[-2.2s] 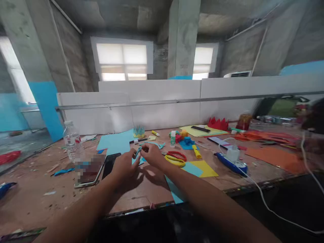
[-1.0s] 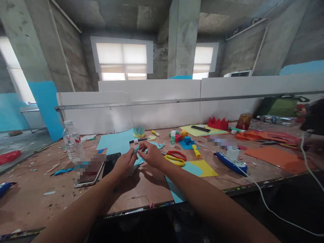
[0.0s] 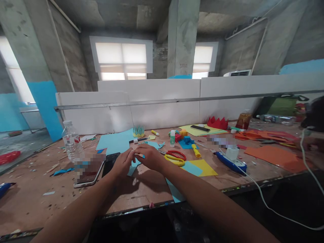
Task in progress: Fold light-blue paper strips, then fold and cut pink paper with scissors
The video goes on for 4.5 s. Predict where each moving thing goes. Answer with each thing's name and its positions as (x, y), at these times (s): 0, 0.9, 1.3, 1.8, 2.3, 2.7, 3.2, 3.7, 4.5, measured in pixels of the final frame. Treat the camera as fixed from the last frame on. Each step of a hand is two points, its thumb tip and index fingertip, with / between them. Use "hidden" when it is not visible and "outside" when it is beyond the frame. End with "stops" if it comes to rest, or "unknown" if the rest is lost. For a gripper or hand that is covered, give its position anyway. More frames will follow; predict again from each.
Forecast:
left hand: (133, 151)/(134, 161) (132, 150)/(136, 159) (131, 149)/(136, 160) (134, 150)/(136, 159) (138, 152)/(140, 153) (137, 151)/(138, 151) (136, 151)/(137, 151) (135, 148)/(139, 154) (136, 152)/(137, 155)
right hand: (134, 156)/(134, 159) (134, 153)/(135, 153) (134, 152)/(137, 151) (136, 151)/(136, 146) (136, 150)/(139, 147) (138, 146)/(138, 144) (136, 150)/(136, 145) (137, 148)/(138, 147) (138, 151)/(137, 148)

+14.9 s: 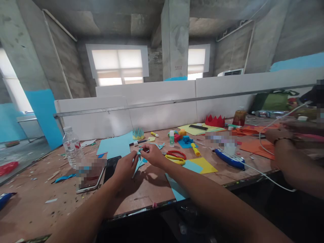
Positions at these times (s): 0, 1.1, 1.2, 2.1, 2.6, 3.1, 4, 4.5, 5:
left hand: (139, 156)/(138, 160) (137, 152)/(140, 159) (137, 152)/(140, 159) (138, 154)/(139, 158) (140, 157)/(142, 154) (138, 152)/(137, 150) (137, 156)/(138, 154) stops

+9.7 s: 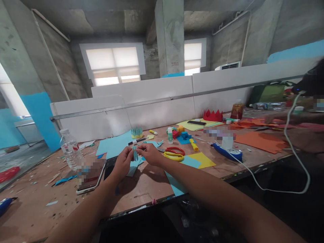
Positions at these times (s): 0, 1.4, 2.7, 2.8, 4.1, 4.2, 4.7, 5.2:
left hand: (135, 150)/(134, 156) (134, 151)/(133, 159) (132, 149)/(133, 158) (131, 149)/(132, 158) (135, 151)/(135, 148) (135, 151)/(135, 148) (135, 150)/(136, 149) (134, 149)/(135, 157)

